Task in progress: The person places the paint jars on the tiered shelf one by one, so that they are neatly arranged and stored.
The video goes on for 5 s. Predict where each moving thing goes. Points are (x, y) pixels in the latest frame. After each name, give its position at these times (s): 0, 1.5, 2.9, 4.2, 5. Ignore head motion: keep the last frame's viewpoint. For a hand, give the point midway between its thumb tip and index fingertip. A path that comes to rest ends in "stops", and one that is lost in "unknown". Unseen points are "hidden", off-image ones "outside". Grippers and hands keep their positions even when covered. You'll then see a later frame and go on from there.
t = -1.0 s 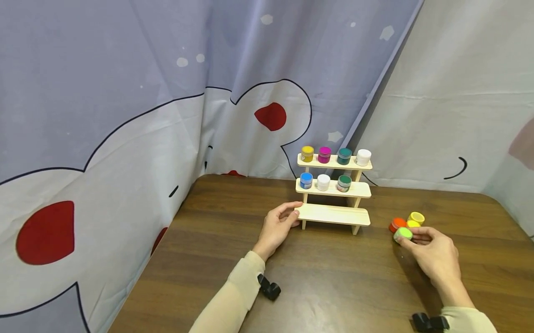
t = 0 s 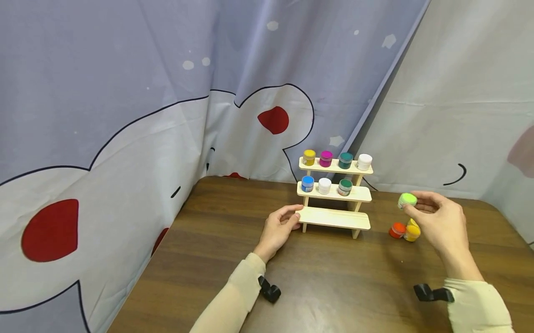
light green paint jar: (407, 202) (364, 189) stops
right hand: (400, 198) (359, 185) (358, 187) (413, 191) (413, 222)

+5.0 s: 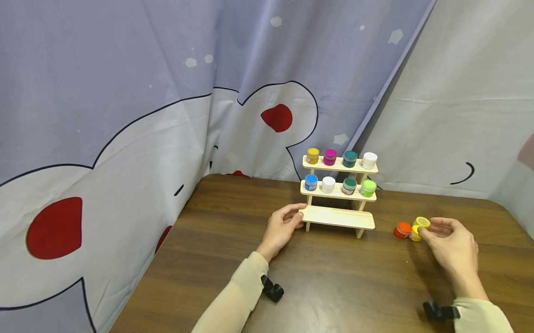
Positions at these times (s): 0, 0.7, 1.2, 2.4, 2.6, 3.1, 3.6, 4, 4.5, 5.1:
bright yellow paint jar: (416, 233) (418, 232) (417, 232) (418, 232) (418, 232) (418, 232) (420, 232) (425, 229) (426, 218) (413, 199)
right hand: (419, 222) (413, 230) (413, 231) (412, 230) (412, 229) (412, 230) (413, 229) (417, 224) (418, 214) (407, 195)

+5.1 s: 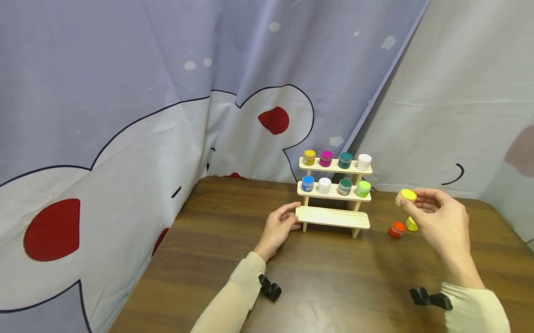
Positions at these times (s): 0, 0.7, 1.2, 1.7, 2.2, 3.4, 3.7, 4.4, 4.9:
bright yellow paint jar: (406, 198) (352, 175) (330, 185) (314, 199) (307, 209) stops
right hand: (400, 195) (346, 172) (325, 183) (310, 198) (303, 207) (306, 210) (308, 210) (308, 210) (315, 202)

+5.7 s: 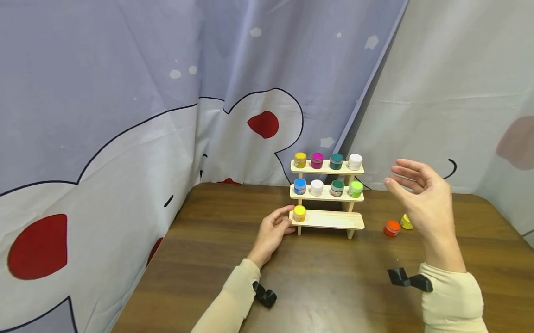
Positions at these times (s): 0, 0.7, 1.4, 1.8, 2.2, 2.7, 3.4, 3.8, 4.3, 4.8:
right hand: (384, 172) (414, 185) (404, 213) (401, 216) stops

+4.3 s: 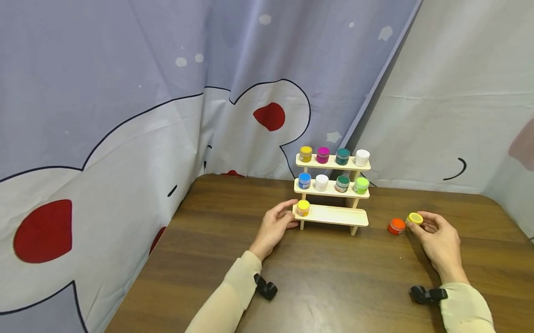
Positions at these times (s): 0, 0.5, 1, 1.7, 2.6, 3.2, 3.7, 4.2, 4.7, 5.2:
pale yellow paint jar: (414, 220) (414, 221) (420, 213) (387, 174) (331, 196) (321, 210) stops
right hand: (407, 217) (407, 217) (413, 209) (384, 173) (327, 194) (317, 207) (318, 210) (319, 211) (319, 211) (324, 206)

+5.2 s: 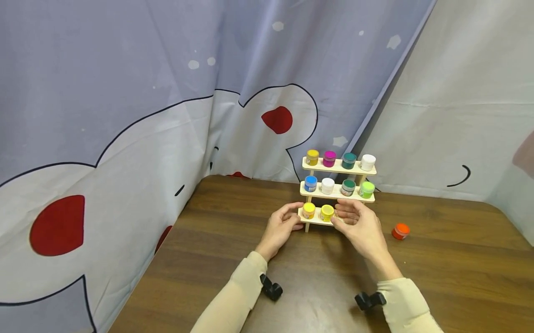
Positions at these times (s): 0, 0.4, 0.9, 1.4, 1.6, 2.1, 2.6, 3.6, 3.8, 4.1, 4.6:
right hand: (330, 208) (346, 197) (394, 176) (418, 181) (420, 187) (408, 208) (396, 221) (394, 227) stops

